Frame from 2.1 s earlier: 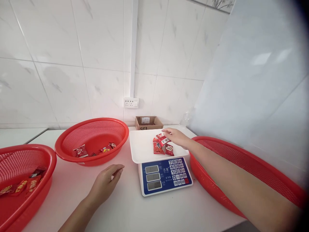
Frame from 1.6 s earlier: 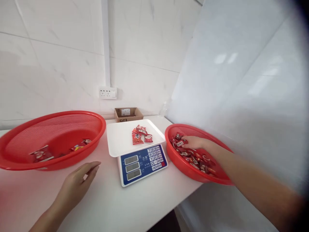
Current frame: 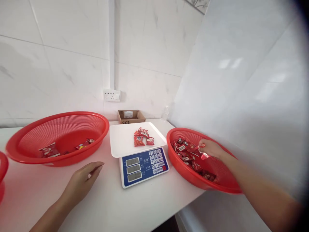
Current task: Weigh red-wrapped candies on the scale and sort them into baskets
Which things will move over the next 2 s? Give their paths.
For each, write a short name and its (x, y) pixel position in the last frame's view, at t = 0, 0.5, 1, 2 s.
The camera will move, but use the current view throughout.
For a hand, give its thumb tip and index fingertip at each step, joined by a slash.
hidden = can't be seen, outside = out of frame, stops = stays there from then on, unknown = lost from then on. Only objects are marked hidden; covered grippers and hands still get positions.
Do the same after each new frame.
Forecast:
small red-wrapped candy: (204, 155) (150, 131) (149, 125) (145, 138)
right hand: (199, 149)/(199, 148) (148, 132)/(148, 132) (144, 126)/(144, 127) (182, 166)/(179, 159)

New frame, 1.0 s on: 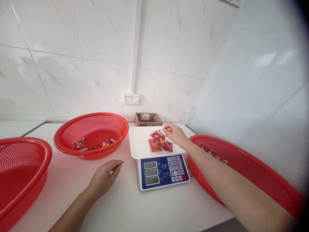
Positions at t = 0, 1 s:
small red-wrapped candy: (169, 130) (168, 142)
right hand: (164, 129)/(163, 131) (213, 179)/(210, 171)

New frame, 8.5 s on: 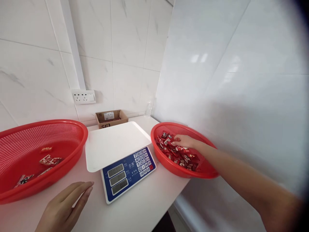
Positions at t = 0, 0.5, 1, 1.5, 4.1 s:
handful of red and white candy packets: hidden (177, 137) (122, 135) (122, 139) (119, 144)
left hand: (88, 197)/(92, 187) (90, 194)/(93, 187) (85, 191)/(91, 189) (84, 191)/(91, 189) (87, 190)/(91, 187)
right hand: (173, 145)/(173, 142) (173, 134)/(171, 132) (121, 129)/(120, 127) (124, 132)/(125, 134) unknown

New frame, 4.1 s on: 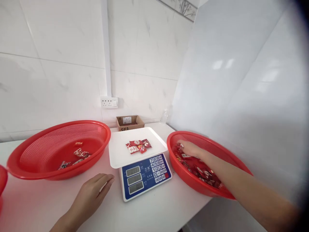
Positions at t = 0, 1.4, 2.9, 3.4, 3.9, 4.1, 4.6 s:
small red-wrapped candy: hidden hidden hidden (193, 166) (175, 139) (150, 142) (133, 136)

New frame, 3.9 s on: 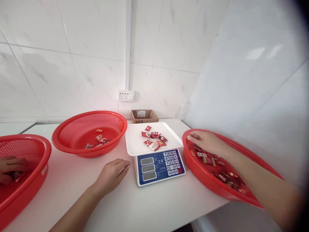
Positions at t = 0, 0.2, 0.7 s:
small red-wrapped candy: (194, 136) (166, 136) (148, 129)
right hand: (188, 138)/(189, 142) (163, 137)/(161, 137) (148, 126)/(146, 129)

